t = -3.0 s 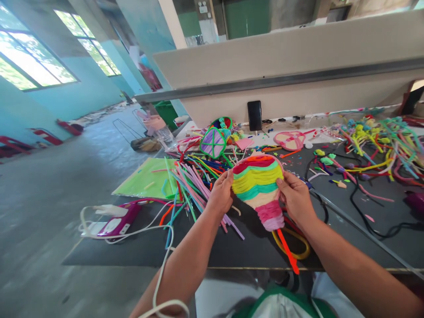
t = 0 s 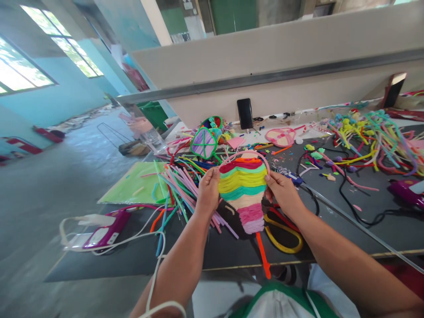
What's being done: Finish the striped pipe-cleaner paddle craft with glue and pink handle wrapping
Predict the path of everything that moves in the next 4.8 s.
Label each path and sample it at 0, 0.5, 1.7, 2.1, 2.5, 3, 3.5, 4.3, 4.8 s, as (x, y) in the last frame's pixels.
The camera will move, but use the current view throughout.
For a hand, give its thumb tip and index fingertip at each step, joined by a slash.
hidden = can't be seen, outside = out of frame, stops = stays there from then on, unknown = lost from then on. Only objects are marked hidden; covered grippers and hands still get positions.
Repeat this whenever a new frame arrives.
left hand: (220, 170)/(222, 174) (218, 172)/(222, 174) (219, 172)/(219, 171) (218, 172)/(217, 171) (221, 173)/(220, 173) (221, 172)/(222, 175) (224, 174)/(222, 177) (230, 175)/(235, 172) (229, 173)/(233, 171)

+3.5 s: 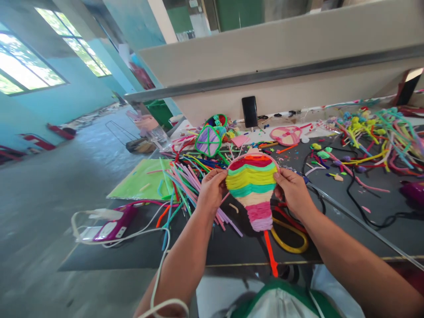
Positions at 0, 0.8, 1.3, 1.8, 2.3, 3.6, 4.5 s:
striped pipe-cleaner paddle: (252, 188) (254, 187) (252, 188) (250, 188) (249, 189) (249, 212) (241, 217)
bent pink pipe cleaner: (252, 154) (254, 153) (252, 154) (250, 153) (270, 150) (248, 168) (231, 169)
blue hot glue gun: (304, 179) (304, 179) (304, 179) (304, 179) (304, 179) (304, 179) (287, 181)
left hand: (228, 171)/(227, 175) (235, 172)/(239, 170) (234, 171)/(238, 169) (231, 170)/(235, 167) (231, 170)/(233, 166) (253, 175)/(256, 174) (241, 180)/(241, 187)
right hand: (273, 174)/(271, 177) (273, 173)/(271, 175) (271, 173)/(268, 176) (272, 172)/(265, 171) (272, 173)/(270, 181) (259, 186)/(258, 195) (291, 188)/(290, 184)

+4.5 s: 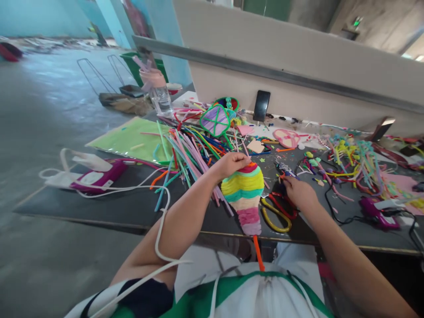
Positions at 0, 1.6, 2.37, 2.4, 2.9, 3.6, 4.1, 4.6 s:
striped pipe-cleaner paddle: (244, 193) (218, 188) (248, 177) (250, 175) (255, 172) (253, 171) (253, 172) (253, 176)
bent pink pipe cleaner: (244, 150) (255, 157) stops
blue hot glue gun: (286, 174) (279, 168) (292, 165) (294, 163) (304, 159) (284, 169) (296, 161) (303, 167)
long translucent glue stick: hidden (318, 185) (321, 196) (324, 195) (336, 202) (333, 210) (335, 196) (348, 199)
left hand: (253, 161)/(248, 169) (213, 141)/(224, 152) (233, 143)/(254, 147) (235, 143)/(256, 150) (253, 162)/(254, 155) (254, 161)/(254, 154) (251, 163)/(252, 155) (251, 166)/(254, 159)
right hand: (286, 181)/(284, 179) (262, 181)/(259, 176) (275, 167)/(275, 163) (275, 167)/(275, 163) (285, 163)/(284, 159) (270, 174)/(274, 174) (287, 159)/(283, 164) (294, 164)/(291, 164)

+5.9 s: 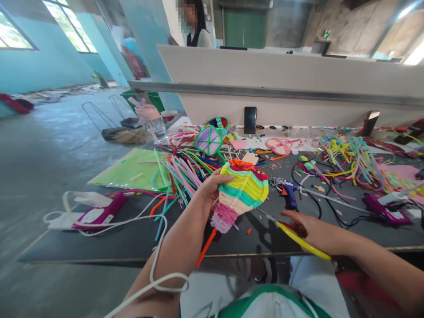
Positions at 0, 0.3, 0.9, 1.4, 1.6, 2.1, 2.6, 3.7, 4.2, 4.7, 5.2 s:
striped pipe-cleaner paddle: (240, 193) (246, 200) (257, 231) (256, 230) (256, 228) (256, 231) (256, 231) (255, 229) (255, 225) (244, 203) (243, 200)
red and yellow scissors: (291, 231) (335, 219) (315, 198) (315, 198) (318, 202) (321, 203) (325, 206) (326, 217) (316, 203) (299, 228) (269, 227)
left hand: (235, 179)/(241, 171) (242, 187)/(250, 180) (262, 215)/(272, 211) (260, 215)/(272, 212) (260, 212)/(272, 209) (261, 215)/(272, 212) (260, 214)/(270, 212) (258, 212)/(268, 210) (257, 208)/(266, 204) (240, 187)/(247, 181) (239, 185)/(247, 178)
right hand: (297, 243)/(280, 214) (343, 235)/(323, 216) (330, 202)/(312, 196) (330, 199)/(310, 194) (333, 206)/(313, 198) (340, 205)/(318, 200) (342, 206)/(322, 202) (342, 217)/(320, 212) (326, 210)/(310, 196) (293, 227)/(289, 214) (281, 197)/(287, 201)

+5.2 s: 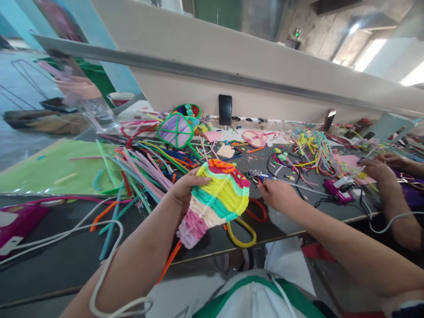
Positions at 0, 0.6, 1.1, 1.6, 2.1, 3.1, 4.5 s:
blue hot glue gun: (262, 180) (267, 180) (278, 167) (271, 159) (267, 165) (257, 178) (252, 181)
long translucent glue stick: hidden (307, 187) (312, 185) (303, 178) (298, 187) (295, 196) (292, 200)
left hand: (211, 181)/(221, 172) (210, 180)/(220, 170) (211, 181)/(220, 172) (213, 182)/(221, 174) (220, 184)/(227, 178) (222, 180)/(224, 174) (225, 184)/(227, 178)
right hand: (257, 189)/(262, 192) (269, 182)/(271, 182) (273, 176)/(273, 167) (259, 169)/(260, 161) (255, 174)/(256, 166) (252, 185)/(253, 179) (249, 189)/(249, 181)

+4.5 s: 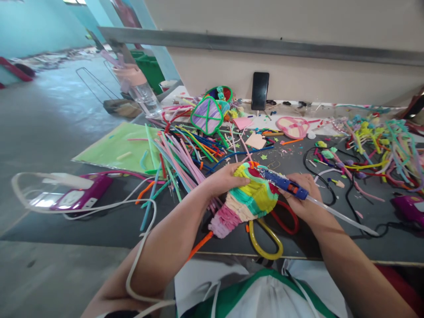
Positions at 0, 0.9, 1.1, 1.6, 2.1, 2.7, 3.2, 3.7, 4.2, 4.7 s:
striped pipe-cleaner paddle: (247, 197) (250, 201) (253, 204) stops
blue hot glue gun: (286, 184) (314, 174) (318, 171) (307, 174) (293, 181) (276, 190) (273, 187) (274, 188) (274, 188) (285, 182)
long translucent glue stick: (342, 216) (370, 205) (379, 204) (379, 204) (387, 202) (390, 167) outside outside outside (395, 191)
left hand: (253, 183)/(255, 174) (253, 181)/(254, 171) (252, 177)/(253, 169) (353, 157)/(340, 161) (352, 190)/(339, 186) (336, 186)/(326, 181) (327, 188)/(329, 185) (320, 184)/(326, 183) (322, 184)/(325, 184) (342, 178)/(350, 168)
right hand: (281, 191)/(283, 182) (301, 177)/(294, 176) (309, 175)/(299, 177) (298, 179)/(291, 180) unknown

